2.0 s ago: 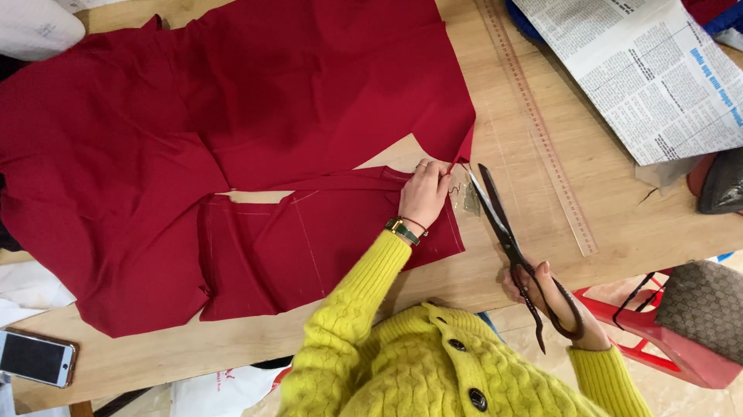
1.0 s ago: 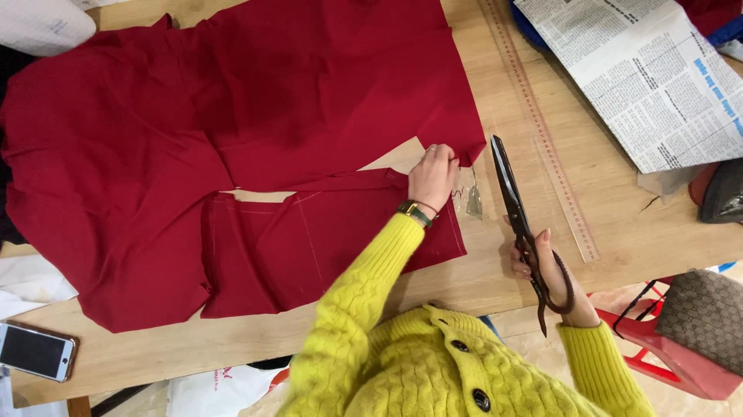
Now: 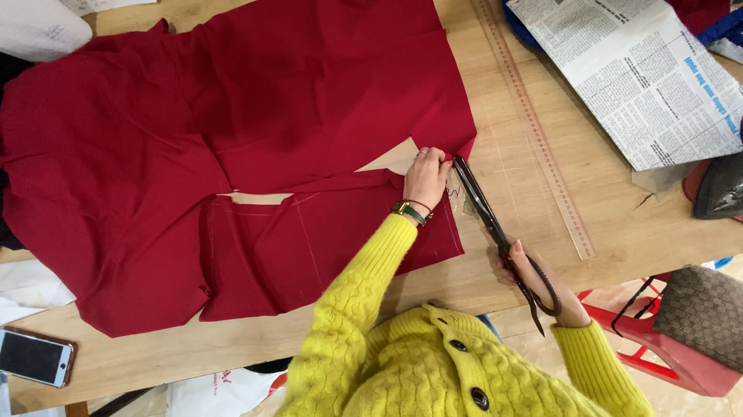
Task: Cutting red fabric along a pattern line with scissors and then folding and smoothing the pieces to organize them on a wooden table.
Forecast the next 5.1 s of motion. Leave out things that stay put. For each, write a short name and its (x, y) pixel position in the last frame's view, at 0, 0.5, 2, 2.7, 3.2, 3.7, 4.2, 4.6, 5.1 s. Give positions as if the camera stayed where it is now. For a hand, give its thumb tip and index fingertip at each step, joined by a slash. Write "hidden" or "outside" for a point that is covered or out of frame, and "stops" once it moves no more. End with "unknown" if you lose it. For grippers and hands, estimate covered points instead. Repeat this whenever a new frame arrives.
large black tailor's scissors: (502, 243) (531, 238) (274, 282) (233, 292) (222, 324) (242, 356) (429, 254) (515, 216) (553, 189)
large red fabric sheet: (221, 118) (221, 118) (221, 118) (221, 118) (221, 118) (221, 118) (221, 118) (221, 118) (207, 131)
narrow red fabric scrap strip: (354, 180) (354, 180) outside outside outside (240, 367) hidden hidden hidden
left hand: (451, 164)/(442, 161) (450, 181)/(442, 177) outside outside (179, 413)/(180, 410) (218, 374)/(218, 380) (264, 377)/(270, 378) (337, 244)/(338, 233) (390, 115)/(388, 111)
right hand: (506, 227)/(485, 264) (547, 217)/(514, 251) (277, 262)/(279, 280) (235, 275)/(232, 278) (244, 294)/(252, 317) (265, 349)/(290, 349) (424, 264)/(437, 239) (499, 237)/(528, 213) (545, 219)/(571, 186)

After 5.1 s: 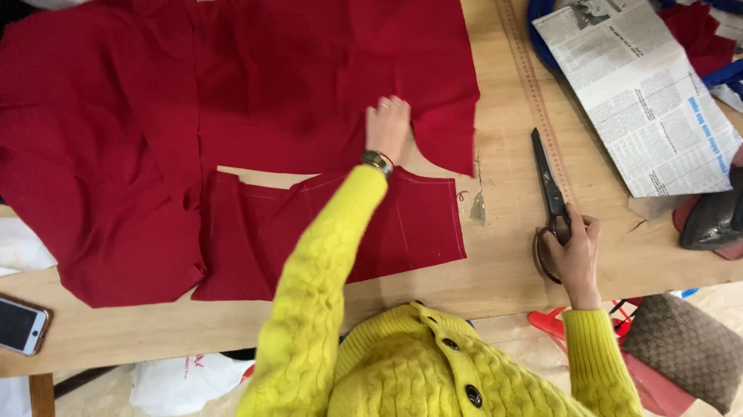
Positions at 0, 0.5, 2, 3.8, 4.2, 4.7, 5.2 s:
large red fabric sheet: (215, 104) (178, 103) (171, 127) stops
chalk-marked red fabric pattern piece: (342, 232) (342, 232) (348, 201) (306, 267) (355, 195) (304, 183) (320, 193)
left hand: (404, 113)/(404, 108) (308, 139)/(302, 132) (362, 139)/(356, 137) (308, 316)/(301, 303) (244, 174)/(238, 172) (373, 224)/(365, 203) (433, 288)/(430, 271)
right hand: (543, 232)/(571, 204) (541, 220)/(555, 192) (482, 220)/(489, 206) unknown

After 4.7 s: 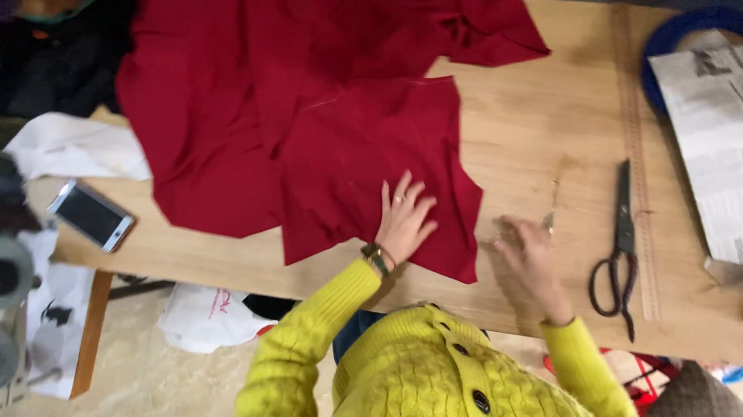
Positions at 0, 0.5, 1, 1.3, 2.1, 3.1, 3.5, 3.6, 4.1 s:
large black tailor's scissors: (625, 241) (625, 241) (625, 241) (625, 241) (630, 242) (539, 260) stops
chalk-marked red fabric pattern piece: (377, 168) (391, 181) (398, 187) stops
left hand: (433, 223)/(431, 200) (477, 299)/(476, 282) (481, 277)/(485, 262) (479, 294)/(484, 274) (517, 262)/(518, 248) (520, 253)/(523, 249) stops
right hand: (489, 242)/(501, 215) (477, 228)/(491, 223) (530, 257)/(547, 245) (515, 268)/(525, 253) (618, 280)/(646, 264) (555, 276)/(532, 257) (541, 272)/(527, 251) (539, 275)/(525, 254) (545, 255)/(518, 246)

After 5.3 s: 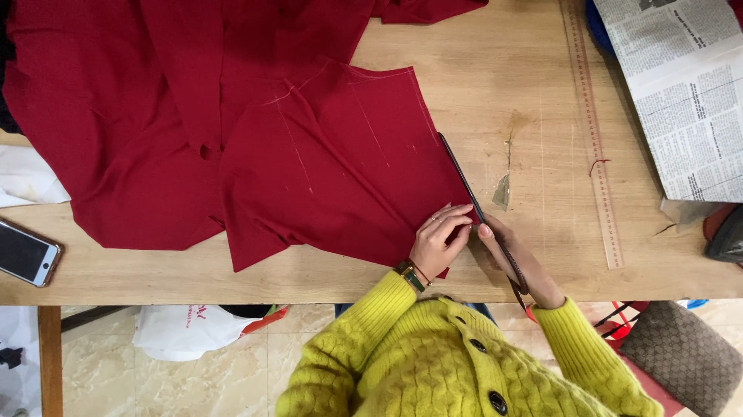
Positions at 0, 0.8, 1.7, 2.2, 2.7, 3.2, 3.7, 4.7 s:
large black tailor's scissors: (482, 218) (472, 203) (463, 196) (462, 192) (463, 191) (493, 193) (552, 224) (566, 187)
left hand: (470, 224)/(472, 221) (466, 226)/(467, 224) (461, 228)/(462, 225) (460, 227)/(461, 226) (461, 228)/(461, 226) (469, 230)/(467, 216) (499, 277)/(500, 265) (388, 262)/(384, 254)
right hand: (479, 224)/(463, 216) (470, 208)/(460, 206) (462, 199)/(451, 210) (457, 196)/(449, 205) (459, 193)/(451, 206) (495, 191)/(475, 196) (535, 241)/(560, 224) (470, 229)/(472, 202)

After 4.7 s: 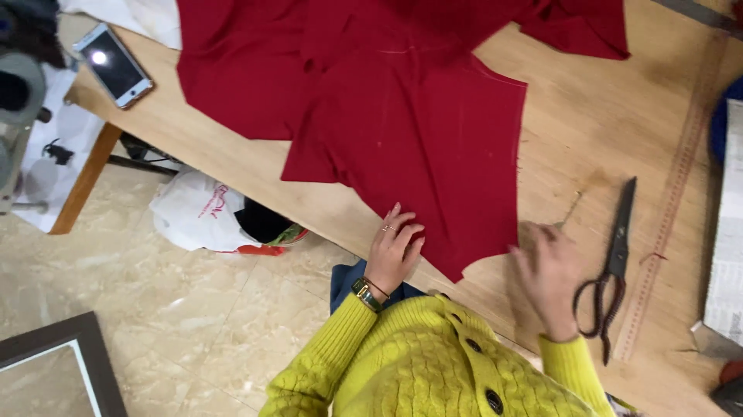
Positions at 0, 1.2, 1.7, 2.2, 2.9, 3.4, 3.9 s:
large red fabric sheet: (313, 35) (313, 35) (313, 35) (313, 35) outside outside outside
chalk-marked red fabric pattern piece: (418, 151) (657, 195) (697, 120) stops
left hand: (421, 237)/(422, 228) (318, 107)/(301, 77) (316, 94)/(297, 62) (318, 95)/(298, 63) (327, 144)/(310, 113) (325, 142)/(307, 110) (343, 134)/(326, 84)
right hand: (509, 248)/(524, 224) (663, 188)/(659, 201) (397, 51)/(408, 22) (465, 89)/(484, 75) (424, 83)/(424, 63) (463, 104)/(467, 80) (395, 116)/(403, 107)

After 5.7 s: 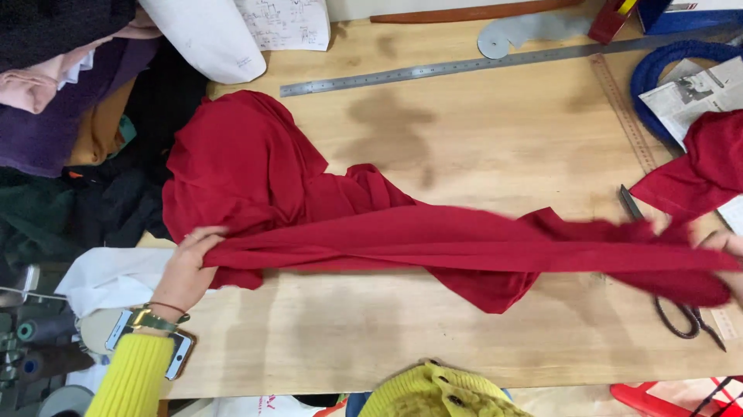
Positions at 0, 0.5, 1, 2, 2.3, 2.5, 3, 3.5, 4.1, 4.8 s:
large red fabric sheet: (348, 226) (393, 122) (364, 134) (383, 215) (386, 222) (381, 211) (378, 200) (378, 195) (374, 193) (378, 198)
left hand: (222, 258)/(230, 238) (81, 87)/(96, 75) (41, 219)/(42, 179) (218, 368)/(222, 353) (238, 337)/(242, 302) (239, 289)/(245, 254) (211, 241)/(213, 241) (290, 189)/(280, 172) (275, 286)/(272, 288) (265, 297)/(258, 301)

